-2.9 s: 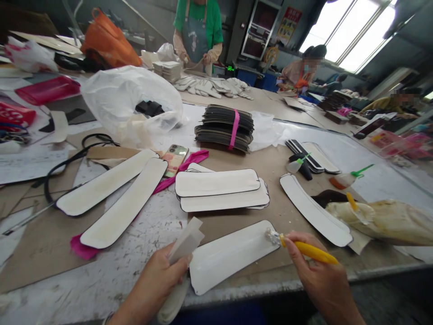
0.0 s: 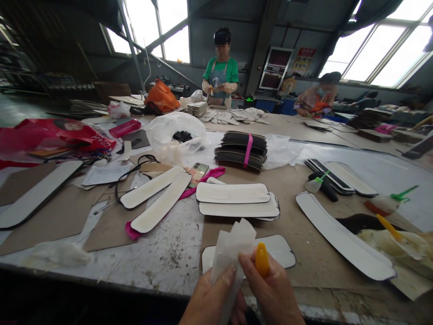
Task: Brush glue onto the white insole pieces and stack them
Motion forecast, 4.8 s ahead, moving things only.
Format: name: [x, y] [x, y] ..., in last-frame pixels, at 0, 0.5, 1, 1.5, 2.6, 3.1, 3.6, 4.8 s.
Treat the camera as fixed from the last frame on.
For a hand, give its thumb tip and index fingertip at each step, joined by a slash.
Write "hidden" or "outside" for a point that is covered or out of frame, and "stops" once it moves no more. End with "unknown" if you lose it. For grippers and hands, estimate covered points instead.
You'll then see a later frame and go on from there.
yellow-handled glue brush: [262, 262] [274, 259] [308, 270] [227, 252] [291, 251] [285, 247] [282, 247] [306, 246]
bunch of translucent white strips: [229, 264] [214, 263] [180, 278] [192, 263] [197, 250] [201, 248] [202, 246] [178, 242]
white black-edged insole piece: [249, 257] [249, 257] [249, 257] [249, 257] [249, 257] [249, 257] [249, 257] [243, 251]
translucent white strip: hidden [246, 253] [292, 288] [254, 283] [242, 259] [242, 262] [242, 263] [243, 253]
left hand: [238, 261]/[242, 298] [221, 254]/[229, 274] [202, 267]/[195, 269] [207, 262]/[205, 269] [209, 255]/[198, 274] [213, 255]/[206, 268] [214, 255]/[206, 269] [195, 241]/[186, 256]
right hand: [241, 253]/[246, 270] [255, 246]/[258, 259] [281, 267]/[285, 278] [223, 257]/[224, 263] [280, 251]/[280, 259] [284, 249]/[285, 254] [284, 249]/[284, 252] [285, 245]/[293, 260]

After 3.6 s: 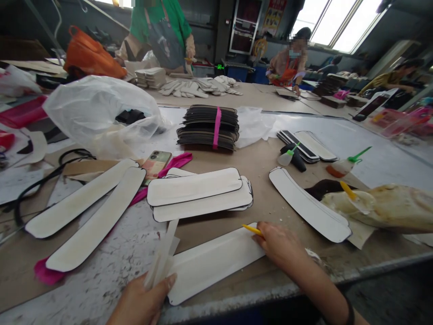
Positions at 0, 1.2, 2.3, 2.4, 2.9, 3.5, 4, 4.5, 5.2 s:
yellow-handled glue brush: [257, 232] [280, 233] hidden hidden hidden [235, 255] [234, 272] [222, 269] [270, 247]
bunch of translucent white strips: [161, 265] [109, 284] hidden hidden [153, 272] [141, 276] [136, 279] [135, 279] [137, 271]
white black-edged insole piece: [215, 264] [212, 258] [202, 189] stops
small stack of white insole pieces: [308, 208] [308, 208] hidden hidden hidden [222, 271] [196, 269] stops
translucent white strip: [215, 263] [213, 259] [202, 189] stops
left hand: [177, 272]/[167, 293] [136, 277]/[128, 297] unknown
right hand: [259, 235]/[259, 236] [258, 238]/[268, 248] unknown

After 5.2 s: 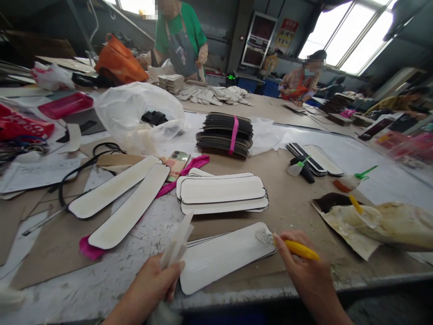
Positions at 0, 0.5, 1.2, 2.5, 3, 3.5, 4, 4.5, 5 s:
yellow-handled glue brush: [290, 245] [319, 260] [287, 262] hidden hidden [269, 236] [263, 234] [278, 229] [281, 243]
bunch of translucent white strips: [173, 254] [168, 252] [192, 310] [175, 253] [170, 261] [164, 269] [170, 257] [172, 258] [166, 274]
translucent white strip: hidden hidden [256, 264] hidden hidden [222, 254] [225, 252] [230, 253] [230, 253]
left hand: [189, 259]/[173, 294] [179, 262]/[178, 263] [202, 316]/outside [182, 272]/[178, 275] unknown
right hand: [275, 241]/[276, 242] [292, 248]/[286, 245] [277, 240]/[276, 242] unknown

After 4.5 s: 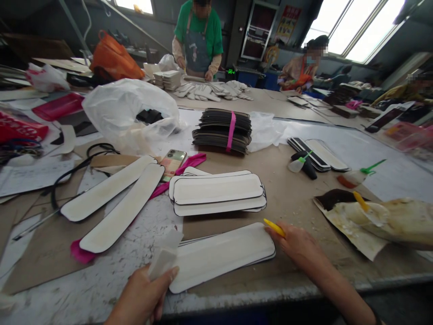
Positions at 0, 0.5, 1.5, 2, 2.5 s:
yellow-handled glue brush: [276, 228] [279, 244] [290, 244] [301, 241] [294, 245]
bunch of translucent white strips: [162, 262] [155, 279] [148, 280] [158, 275] [137, 283]
white black-edged insole piece: [222, 257] [222, 257] [221, 262] [235, 264] [224, 277]
translucent white strip: [222, 256] [222, 256] [221, 262] [236, 263] [225, 276]
left hand: [181, 263]/[164, 292] [175, 266]/[165, 292] [171, 275]/[164, 279] [179, 268]/[173, 284] [160, 281]/[160, 291]
right hand: [270, 227]/[275, 238] [277, 243]/[269, 228] [276, 238]/[270, 234] [276, 243]/[278, 246] [275, 245]/[273, 257]

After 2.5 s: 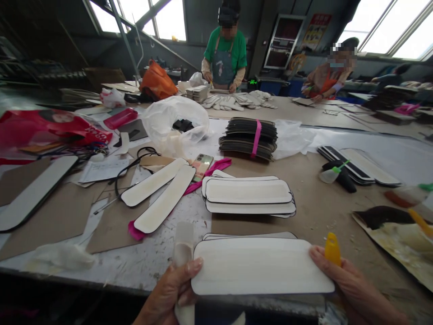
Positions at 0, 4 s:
bunch of translucent white strips: [183, 260] [208, 262]
white black-edged insole piece: [260, 266] [248, 197]
translucent white strip: [260, 266] [248, 197]
left hand: [201, 261]/[199, 273] [225, 265]/[217, 282]

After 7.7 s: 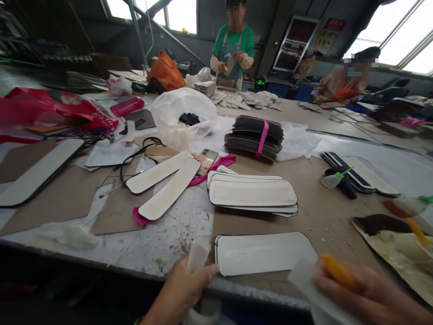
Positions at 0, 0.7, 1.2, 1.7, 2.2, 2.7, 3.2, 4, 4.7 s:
yellow-handled glue brush: [340, 273] [236, 243] [230, 244] [313, 252] [303, 247] [310, 246] [335, 257] [339, 265] [333, 273]
bunch of translucent white strips: [196, 264] [204, 251] [210, 249] [211, 248] [212, 247] [212, 244] [213, 249] [191, 250] [193, 250]
white black-edged insole piece: [265, 254] [265, 254] [265, 254] [265, 254] [265, 254] [265, 254] [265, 254] [256, 262] [256, 262]
translucent white strip: [318, 296] [273, 279] [276, 283] [263, 255] [259, 256] [263, 257] [270, 255] [256, 262] [256, 263]
left hand: [220, 265]/[212, 262] [220, 253]/[211, 268] [228, 250]/[223, 256] [227, 249]/[219, 260] [223, 249]/[221, 257] [219, 248]/[221, 256] [227, 249]/[221, 259] [214, 248]/[201, 265] [214, 250]/[200, 268]
right hand: [298, 282]/[317, 306] [235, 252]/[238, 257] [233, 253]/[235, 253] [312, 252]/[311, 258] [303, 248]/[306, 254] [314, 247]/[315, 254] [326, 252]/[316, 244] [314, 254]/[313, 265] [310, 263]/[302, 269]

